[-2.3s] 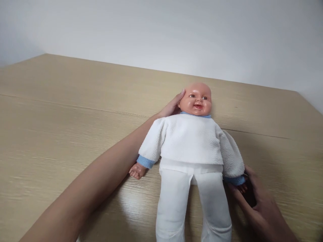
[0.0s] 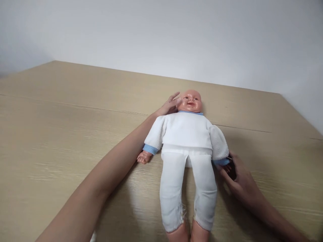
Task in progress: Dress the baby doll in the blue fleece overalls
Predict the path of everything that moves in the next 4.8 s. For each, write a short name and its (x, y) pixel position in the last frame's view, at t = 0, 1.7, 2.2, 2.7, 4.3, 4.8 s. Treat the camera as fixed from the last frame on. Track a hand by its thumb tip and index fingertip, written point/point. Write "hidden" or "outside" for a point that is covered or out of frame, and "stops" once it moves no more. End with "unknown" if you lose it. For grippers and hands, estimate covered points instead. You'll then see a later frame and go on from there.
baby doll in white outfit: (188, 147) (188, 164) stops
blue fleece overalls: hidden outside outside outside (200, 167) (197, 180)
left hand: (181, 98)/(182, 93) outside/(200, 222) outside outside unknown
right hand: (218, 164)/(219, 153) outside/(221, 234) outside outside (245, 195)/(228, 156) unknown

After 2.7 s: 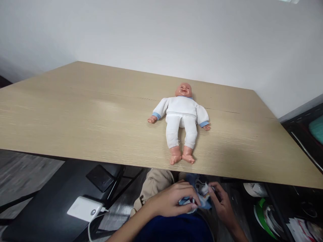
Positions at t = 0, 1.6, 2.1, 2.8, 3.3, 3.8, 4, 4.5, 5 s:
blue fleece overalls: (197, 194) (180, 99) (180, 104) (186, 108) (190, 108) (189, 99) (190, 101) (192, 113) (184, 144)
left hand: (197, 212)/(200, 208) (186, 87)/(186, 85) (191, 96)/(193, 92) (178, 100)/(179, 96) (187, 99)/(178, 101) (177, 109)/(172, 107) (179, 107)/(170, 105) (186, 128)/(185, 122) (175, 144)/(175, 140)
right hand: (208, 187)/(206, 190) (195, 108)/(192, 99) unknown

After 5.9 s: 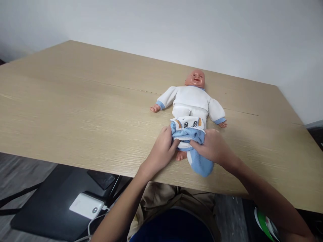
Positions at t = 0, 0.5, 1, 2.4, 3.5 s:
blue fleece overalls: (191, 139) (190, 158) (186, 156) (191, 142) (192, 144)
left hand: (178, 137)/(180, 133) (175, 157)/(174, 157) (175, 158)/(175, 150) (172, 142)/(170, 126) (209, 141)/(200, 134)
right hand: (190, 141)/(195, 144) (188, 154)/(190, 154) (186, 154)/(187, 142) (203, 140)/(200, 133) (201, 155)/(197, 144)

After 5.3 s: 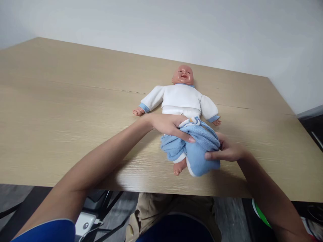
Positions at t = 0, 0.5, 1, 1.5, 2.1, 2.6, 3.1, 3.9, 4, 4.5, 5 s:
blue fleece overalls: (193, 145) (194, 146) (192, 144) (193, 139) (195, 146) (194, 160) (195, 161) (191, 153) (191, 152) (188, 145) (183, 135)
left hand: (195, 146)/(195, 146) (192, 146)/(191, 143) (184, 160)/(188, 150) (192, 150)/(202, 140) (204, 150)/(208, 143) (193, 158)/(198, 141) (191, 163)/(198, 140) (190, 158)/(195, 138) (189, 158)/(196, 138) (184, 158)/(181, 138) (169, 126)/(165, 124)
right hand: (205, 163)/(209, 155) (214, 158)/(202, 150) (206, 137)/(201, 139) (218, 149)/(199, 136) (202, 156)/(198, 144) (199, 172)/(203, 165) (201, 167)/(206, 164) (196, 162)/(204, 149) (197, 160)/(207, 145) (200, 157)/(203, 148) (200, 122)/(201, 122)

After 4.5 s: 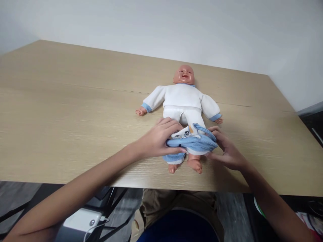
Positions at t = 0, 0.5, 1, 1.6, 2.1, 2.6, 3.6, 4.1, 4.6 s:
baby doll in white outfit: (183, 109) (183, 109) (183, 109) (180, 110) (181, 113) stops
blue fleece overalls: (190, 143) (185, 133) (180, 135) (179, 128) (180, 130) stops
left hand: (187, 154)/(183, 136) (172, 124)/(167, 122) (166, 119)/(165, 119) (171, 107)/(168, 109) (172, 105)/(166, 108) (167, 102)/(164, 110) (164, 114)/(167, 112) (166, 108)/(169, 107) (163, 110)/(161, 112)
right hand: (203, 154)/(205, 145) (202, 120)/(202, 120) (198, 121)/(196, 123) (193, 111)/(195, 110) (194, 106)/(200, 113) (197, 104)/(191, 111) (203, 117)/(203, 116) (200, 114)/(198, 113) (200, 114)/(200, 117)

